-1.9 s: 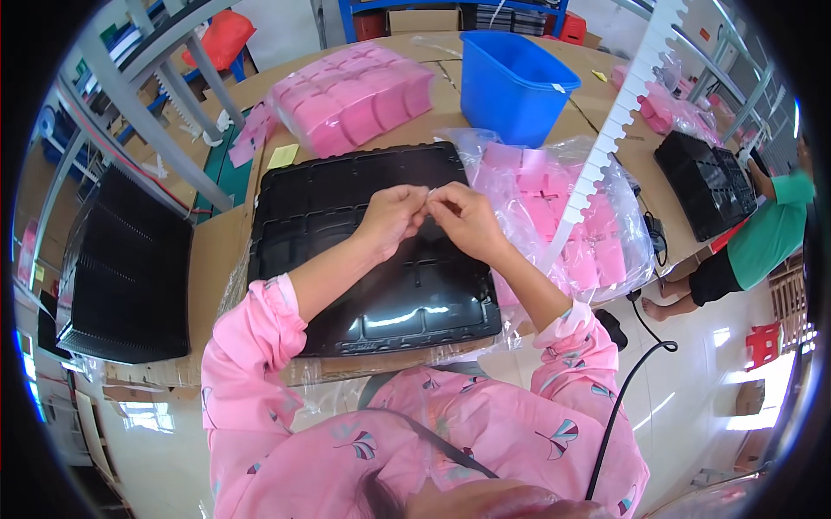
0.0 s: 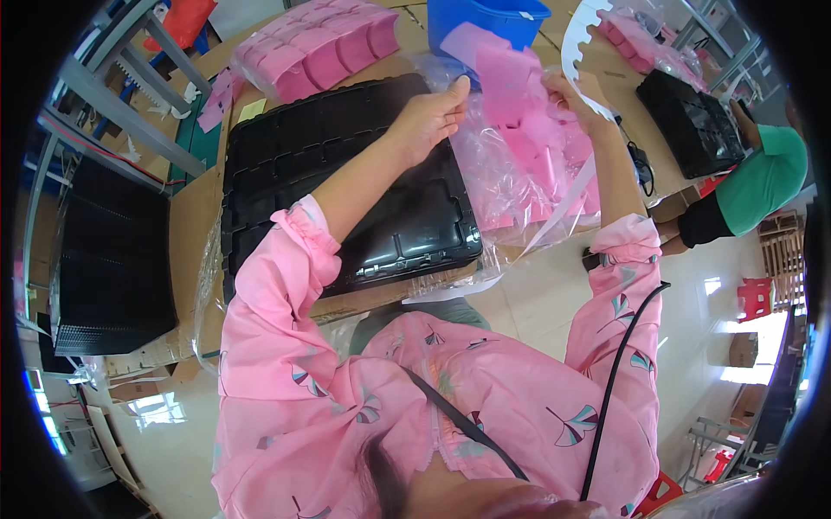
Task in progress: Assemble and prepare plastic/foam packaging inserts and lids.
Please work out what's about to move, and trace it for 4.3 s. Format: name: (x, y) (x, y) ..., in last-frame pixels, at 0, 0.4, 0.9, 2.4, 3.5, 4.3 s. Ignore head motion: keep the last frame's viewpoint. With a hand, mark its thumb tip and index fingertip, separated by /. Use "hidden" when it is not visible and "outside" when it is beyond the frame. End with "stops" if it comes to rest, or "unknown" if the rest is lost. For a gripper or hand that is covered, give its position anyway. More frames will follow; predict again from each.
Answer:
pink slotted foam sheet: (509, 84) (449, 96) (355, 158) (307, 188) (310, 196) (314, 188)
left hand: (460, 77)/(464, 99) (415, 64)/(418, 59) (299, 156)/(300, 149) (257, 229)/(237, 203) (244, 147)/(240, 137) (227, 155)/(228, 145)
right hand: (544, 84)/(543, 91) (482, 51)/(486, 60) (426, 112)/(437, 94) (444, 212)/(428, 199) (354, 116)/(361, 96) (271, 120)/(275, 107)

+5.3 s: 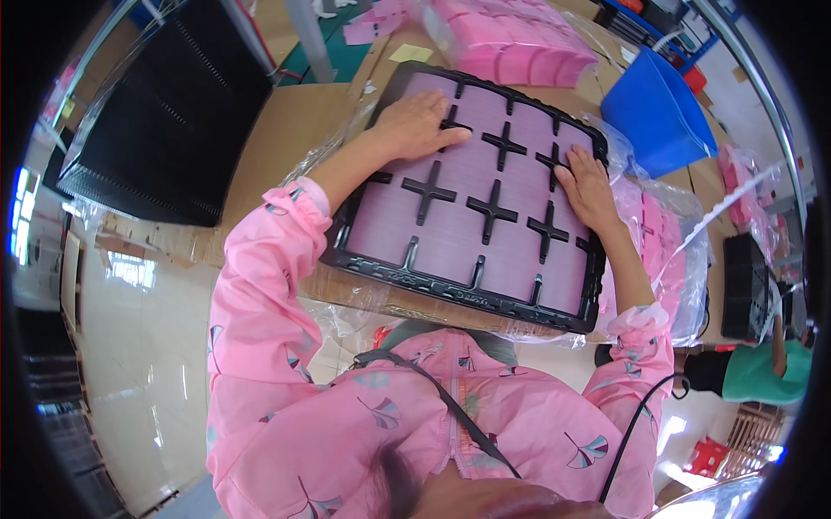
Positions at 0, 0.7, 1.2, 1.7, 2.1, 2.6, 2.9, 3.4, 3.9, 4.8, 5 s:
pink slotted foam sheet: (474, 188) (481, 188) (485, 187) (483, 188) (473, 184) (471, 189) (473, 190) (485, 208) (486, 211) (472, 196) (471, 196)
left hand: (462, 136)/(438, 99) (458, 126)/(426, 81) (447, 146)/(414, 99) (455, 125)/(424, 81) (454, 140)/(418, 90) (460, 124)/(429, 81) (445, 162)/(420, 112) (393, 308)/(384, 223) (386, 323)/(388, 240) (366, 314)/(362, 234) (386, 315)/(382, 232)
right hand: (557, 169)/(570, 152) (548, 157)/(569, 140) (554, 178)/(574, 169) (544, 147)/(561, 134) (549, 159)/(576, 150) (543, 147)/(565, 134) (561, 192)/(576, 172) (544, 332)/(569, 289) (546, 329)/(554, 294) (566, 329)/(567, 296) (555, 318)/(555, 287)

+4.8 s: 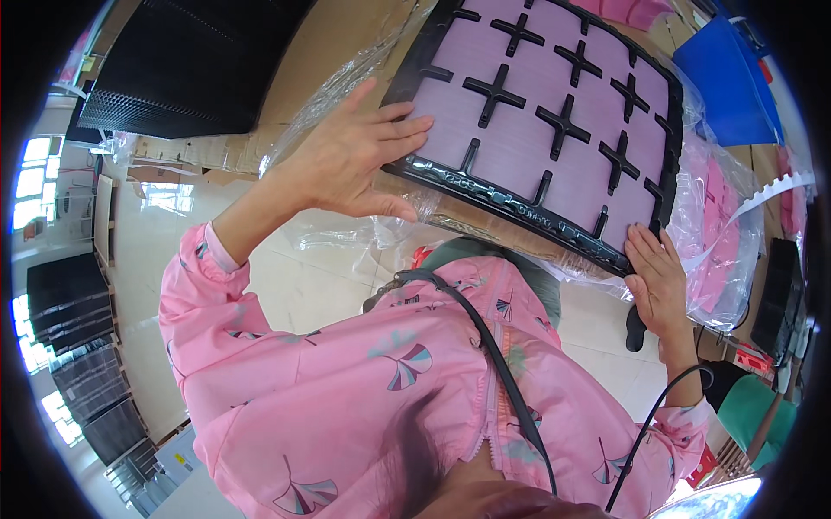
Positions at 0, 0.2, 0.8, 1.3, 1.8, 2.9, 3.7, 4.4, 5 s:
black plastic tray: (545, 119) (545, 119) (545, 119) (545, 119) (545, 119) hidden (151, 2) (129, 17) (131, 16)
pink slotted foam sheet: (548, 104) (547, 104) (550, 108) (549, 108) (551, 114) hidden hidden (71, 107) (77, 98)
left hand: (413, 221)/(417, 133) (436, 223)/(440, 131) (408, 226)/(413, 135) (423, 228)/(428, 140) (433, 210)/(427, 135) unknown
right hand: (624, 277)/(629, 241) (615, 262)/(620, 228) (628, 271)/(628, 243) (628, 267)/(627, 240) (625, 274)/(637, 245) (689, 229)/(716, 198) (618, 225)/(626, 205) (603, 232)/(606, 217) (619, 248)/(621, 235)

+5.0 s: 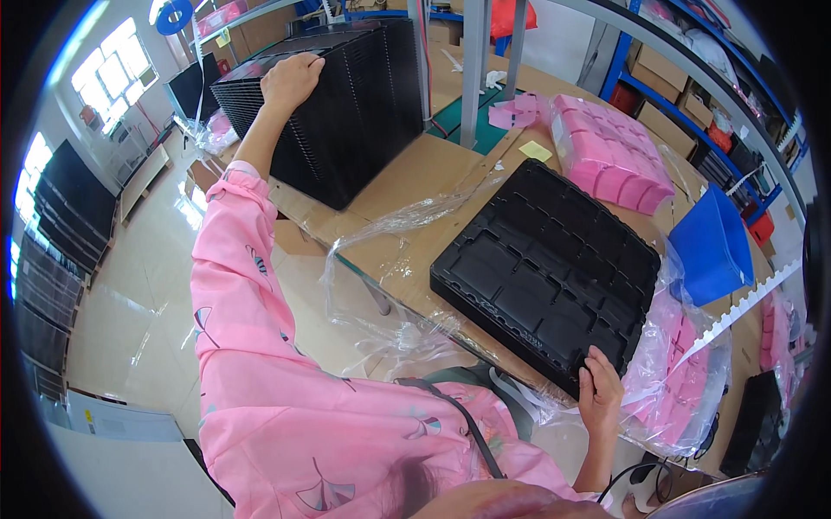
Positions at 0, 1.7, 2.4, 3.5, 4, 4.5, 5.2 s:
long white sticker backing strip: (721, 327) (666, 320) (632, 333) (609, 305) (603, 311) (601, 313) (625, 310)
small white adhesive tab: hidden hidden (623, 339) (609, 360) (594, 373) (593, 372) (596, 361)
left hand: (323, 59)/(315, 60) (660, 305)/(654, 301) (635, 331)/(627, 331) (626, 276)/(620, 288) (625, 289)/(620, 299) (627, 294)/(621, 304) (629, 304)/(625, 303)
right hand: (589, 372)/(592, 363) (578, 356)/(585, 350) (610, 345)/(634, 335) (616, 356)/(614, 358) (600, 369)/(603, 371) (598, 366)/(600, 368) (612, 325)/(627, 317)

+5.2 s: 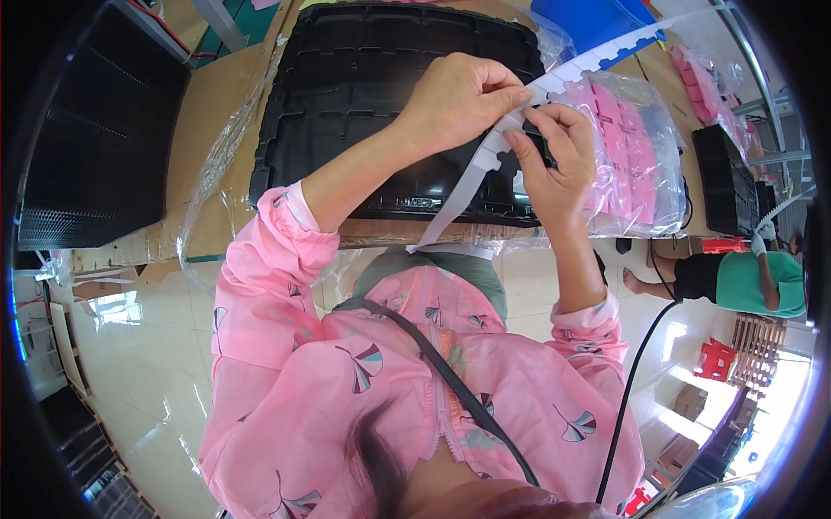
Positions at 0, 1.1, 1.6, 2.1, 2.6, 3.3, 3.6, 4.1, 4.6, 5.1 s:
long white sticker backing strip: (522, 109) (626, 164) (626, 166) (623, 161) (542, 74) (522, 50) (558, 90) (572, 105) (582, 112) (543, 67)
small white adhesive tab: (515, 122) (356, 139) (302, 167) stops
small white adhesive tab: hidden hidden hidden hidden hidden hidden (446, 15) (336, 23) (334, 26) (326, 22)
left hand: (524, 97)/(516, 97) (567, 179)/(563, 172) (555, 191)/(547, 187) (548, 186)/(540, 183) (528, 71)/(525, 70) (513, 48)/(508, 50) (525, 81)/(527, 85) (511, 87)/(517, 84) (513, 87)/(515, 83) (501, 51)/(503, 52)
right hand: (513, 133)/(529, 116) (390, 119)/(393, 114) (314, 150)/(320, 146) (311, 138)/(308, 129) (546, 115)/(558, 96) (527, 101)/(534, 95) (459, 11)/(455, 12) (342, 19)/(344, 19) (337, 20)/(336, 22) (444, 8)/outside

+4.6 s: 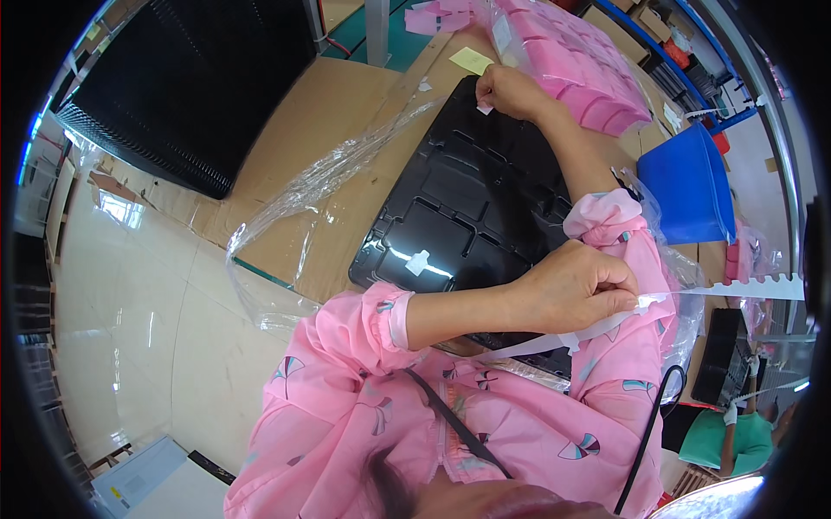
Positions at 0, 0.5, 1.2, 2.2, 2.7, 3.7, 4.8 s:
long white sticker backing strip: (645, 302) (637, 250) (620, 226) (604, 206) (597, 215) (627, 297) (627, 297)
small white adhesive tab: hidden hidden (608, 292) (632, 208) hidden hidden hidden
left hand: (627, 306)/(628, 299) (633, 265)/(632, 261) (643, 253)/(635, 244) (628, 225)/(624, 219) (622, 231)/(617, 228) (600, 267)/(599, 256) (549, 327)/(548, 316)
right hand: (486, 100)/(483, 99) (592, 160)/(593, 147) (596, 305)/(618, 303) (635, 205)/(634, 204) (623, 196)/(619, 197) (629, 286)/(632, 275) (584, 329)/(583, 321)

